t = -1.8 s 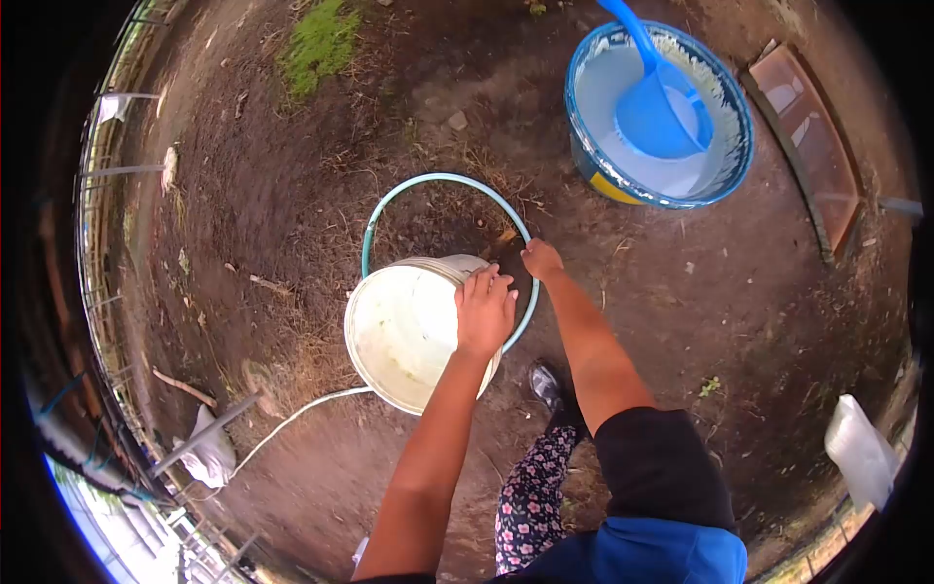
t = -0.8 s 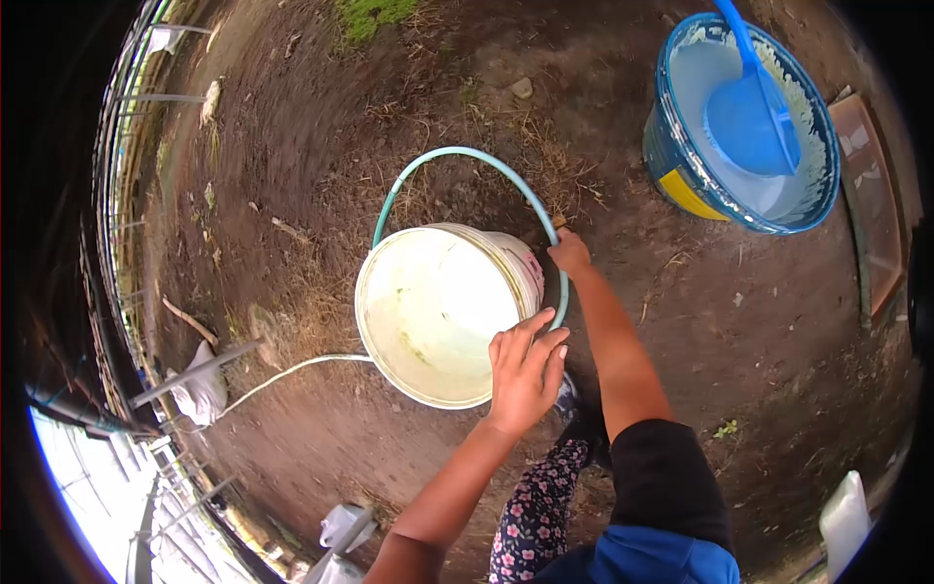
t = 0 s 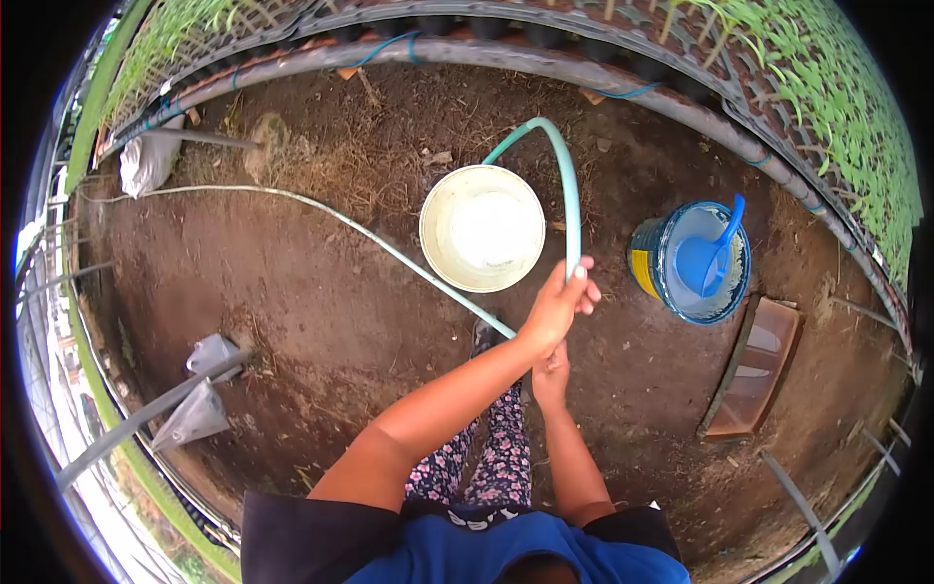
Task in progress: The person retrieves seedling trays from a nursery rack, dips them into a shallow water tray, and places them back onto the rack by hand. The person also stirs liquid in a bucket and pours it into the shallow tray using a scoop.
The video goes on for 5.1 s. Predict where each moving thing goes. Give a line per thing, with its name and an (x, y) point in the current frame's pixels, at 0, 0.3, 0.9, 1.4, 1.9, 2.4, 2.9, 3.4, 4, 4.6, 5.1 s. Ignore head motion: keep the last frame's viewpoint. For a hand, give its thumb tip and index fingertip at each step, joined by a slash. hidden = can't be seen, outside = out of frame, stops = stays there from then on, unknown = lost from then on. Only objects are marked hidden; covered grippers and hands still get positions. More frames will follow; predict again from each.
light green garden hose: (572, 263) (587, 324) (535, 300) (553, 295) (554, 312) stops
blue bucket with yellow label: (695, 263) (695, 263) (695, 263) (695, 263) (695, 263) (695, 263) (695, 263) (695, 263) (688, 260) (707, 277) (724, 307)
blue plastic scoop: (705, 260) (705, 260) (705, 260) (705, 260) (705, 260) (699, 263) (681, 257) (690, 263) (709, 312) stops
left hand: (585, 271)/(590, 267) (577, 351)/(587, 349) (508, 321)/(504, 306) (488, 351)/(484, 340) (578, 355)/(571, 341) (699, 324)/(687, 313) (685, 324)/(672, 315) (657, 281)/(643, 265) (658, 252)/(654, 237) (671, 286)/(667, 276) (696, 341)/(690, 332)
right hand: (534, 351)/(540, 339) (516, 389)/(519, 383) (526, 305)/(533, 299) (552, 295)/(568, 287) (680, 313)/(684, 304) (723, 271)/(718, 256) (695, 286)/(699, 279) (693, 280)/(693, 277) (716, 321)/(726, 314) (713, 325)/(718, 323) (745, 347)/(749, 334)

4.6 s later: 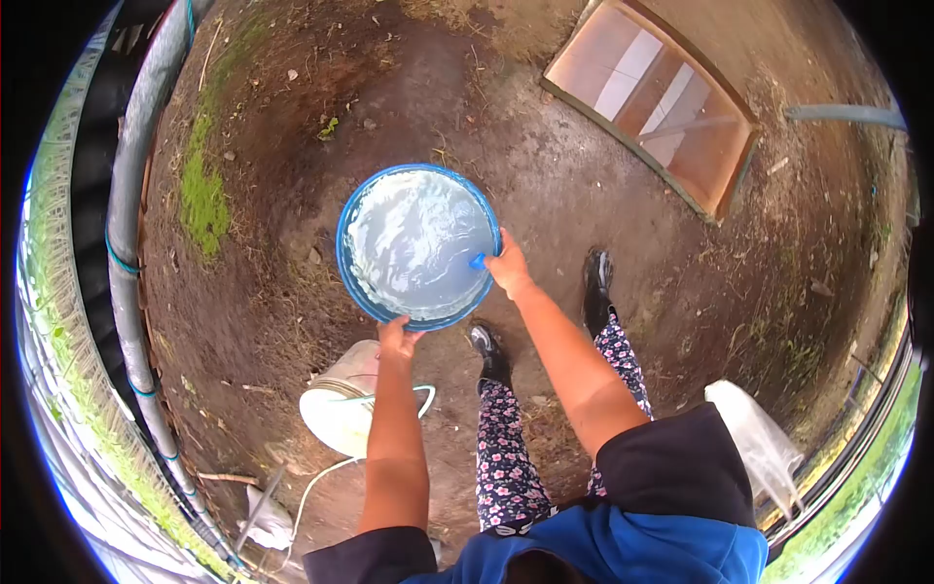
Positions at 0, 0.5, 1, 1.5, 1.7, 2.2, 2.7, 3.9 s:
blue bucket with yellow label: (419, 247) (476, 218) (532, 182) (540, 173) stops
blue plastic scoop: (477, 261) (477, 261) (477, 261) (529, 222) (549, 208) (595, 174) (594, 210) hidden
left hand: (406, 316)/(403, 304) (497, 289)/(489, 283) (563, 251)/(554, 246) (460, 199)/(446, 212) stops
right hand: (484, 257)/(499, 229) (552, 194)/(547, 165) (602, 150)/(589, 127) (574, 199)/(570, 191) (555, 222)/(555, 223) (557, 194)/(558, 194) (559, 217)/(559, 219) (534, 224)/(535, 223)

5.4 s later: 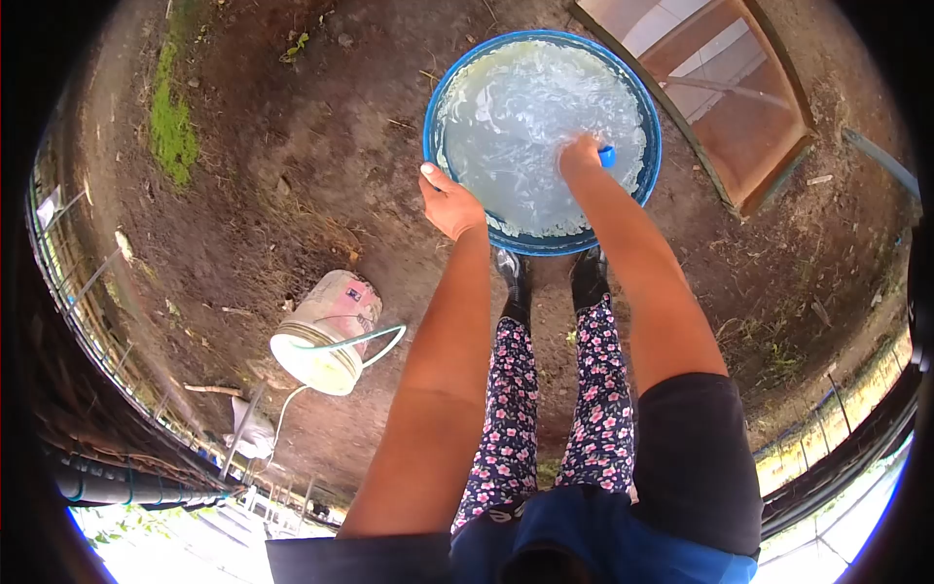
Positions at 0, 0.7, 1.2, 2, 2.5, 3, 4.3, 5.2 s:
blue plastic scoop: (604, 155) (603, 170) (603, 180) (608, 154) (609, 153) (610, 152) (642, 191) (758, 131)
left hand: (425, 162)/(423, 173) (425, 163)/(422, 172) (424, 163)/(424, 171) (424, 163)/(421, 174) (425, 162)/(423, 172) (424, 162)/(422, 173) (438, 222)/(426, 214) (497, 185)/(447, 201)
right hand: (566, 161)/(567, 158) (532, 171)/(531, 164) (567, 191)/(569, 184) (562, 157)/(564, 152) (527, 188)/(531, 184) (557, 155)/(557, 147) (700, 244)/(678, 265) (762, 158)/(754, 171)

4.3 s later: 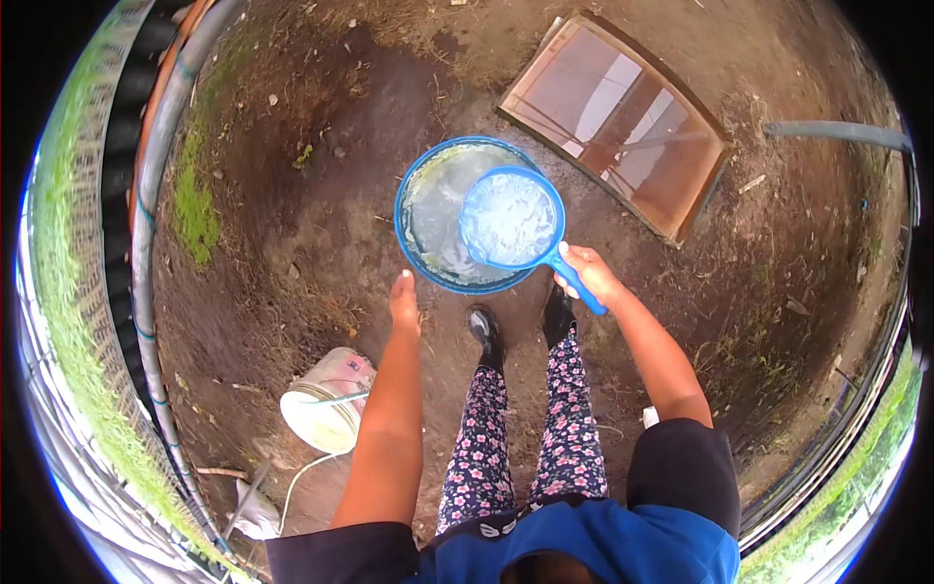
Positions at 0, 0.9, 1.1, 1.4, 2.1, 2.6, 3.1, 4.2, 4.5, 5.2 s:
blue plastic scoop: (515, 222) (647, 164) (659, 179) (677, 184) (510, 190) (477, 202) (448, 214) (596, 158) (636, 157) (685, 195)
left hand: (405, 272)/(401, 273) (444, 247)/(415, 265) (447, 243)/(412, 264) (449, 243)/(418, 258) (432, 256)/(409, 266) (400, 356)/(394, 353) (410, 378)/(403, 371) (483, 331)/(465, 323) (492, 325)/(474, 319) (523, 319)/(505, 315)
right hand: (564, 243)/(557, 264) (657, 181)/(655, 195) (656, 194)/(661, 205) (659, 203)/(672, 207) (539, 252)/(547, 227) (484, 248)/(494, 234) (466, 227)/(474, 242) (643, 189)/(626, 195) (661, 181)/(654, 188) (669, 212)/(681, 218)

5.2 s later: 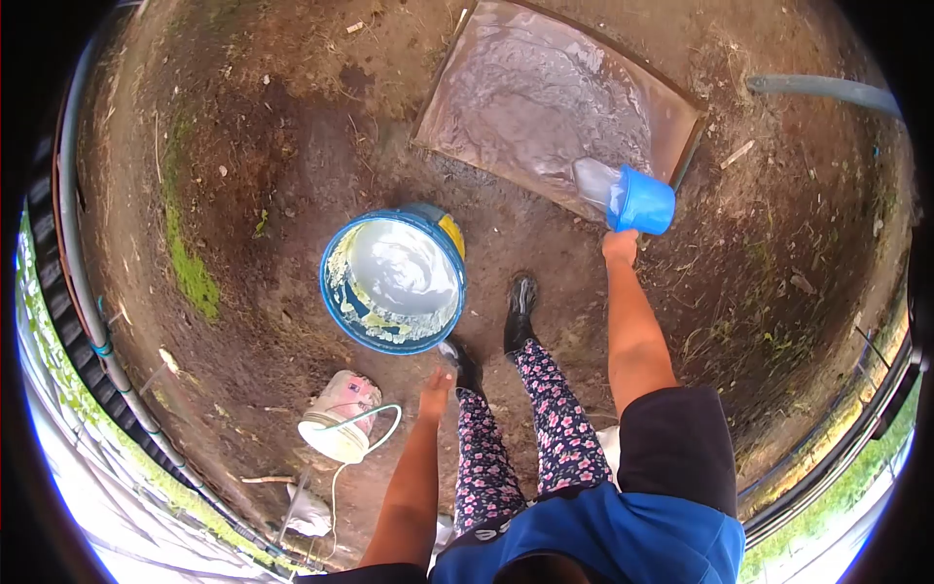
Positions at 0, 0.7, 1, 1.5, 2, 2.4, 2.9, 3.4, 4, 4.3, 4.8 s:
blue plastic scoop: (639, 201) (483, 257) (388, 321) (374, 334) stops
left hand: (451, 377)/(441, 368) (426, 431)/(416, 414) (363, 504)/(356, 489) (445, 570)/(448, 563) (480, 557)/(489, 549) (456, 572)/(459, 569) outside/(430, 580) (387, 577)/(390, 574) (360, 563)/(361, 560) (342, 564)/(344, 561) (339, 554)/(340, 551)
right hand: (614, 232)/(632, 234) (500, 347)/(500, 341) (387, 380)/(394, 360) (349, 496)/(346, 483) (319, 526)/(316, 517) (362, 570)/(358, 564) (336, 579)/(334, 574) (300, 579)/(300, 575) (276, 570)/(274, 567) (263, 566)/(262, 563) (232, 541)/(232, 539)

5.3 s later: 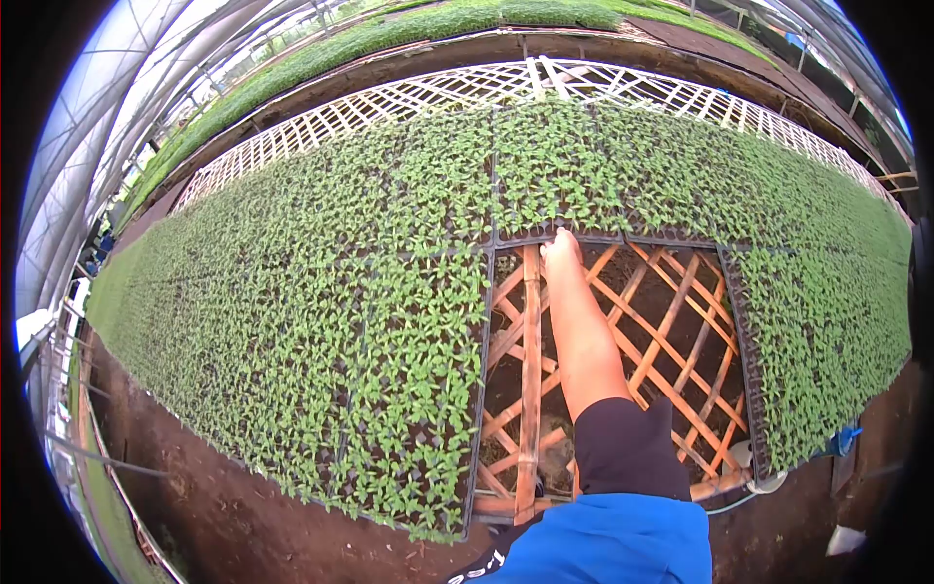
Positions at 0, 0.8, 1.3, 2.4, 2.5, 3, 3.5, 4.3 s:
black seedling tray: (555, 175) (551, 134) (542, 105) outside hidden hidden hidden hidden
left hand: (421, 552)/(420, 553) (421, 572)/(422, 573) outside outside outside outside/(762, 565) (821, 548)/(828, 535) unknown
right hand: (557, 230)/(557, 232) (559, 127)/(560, 134) (560, 38)/(570, 46) unknown

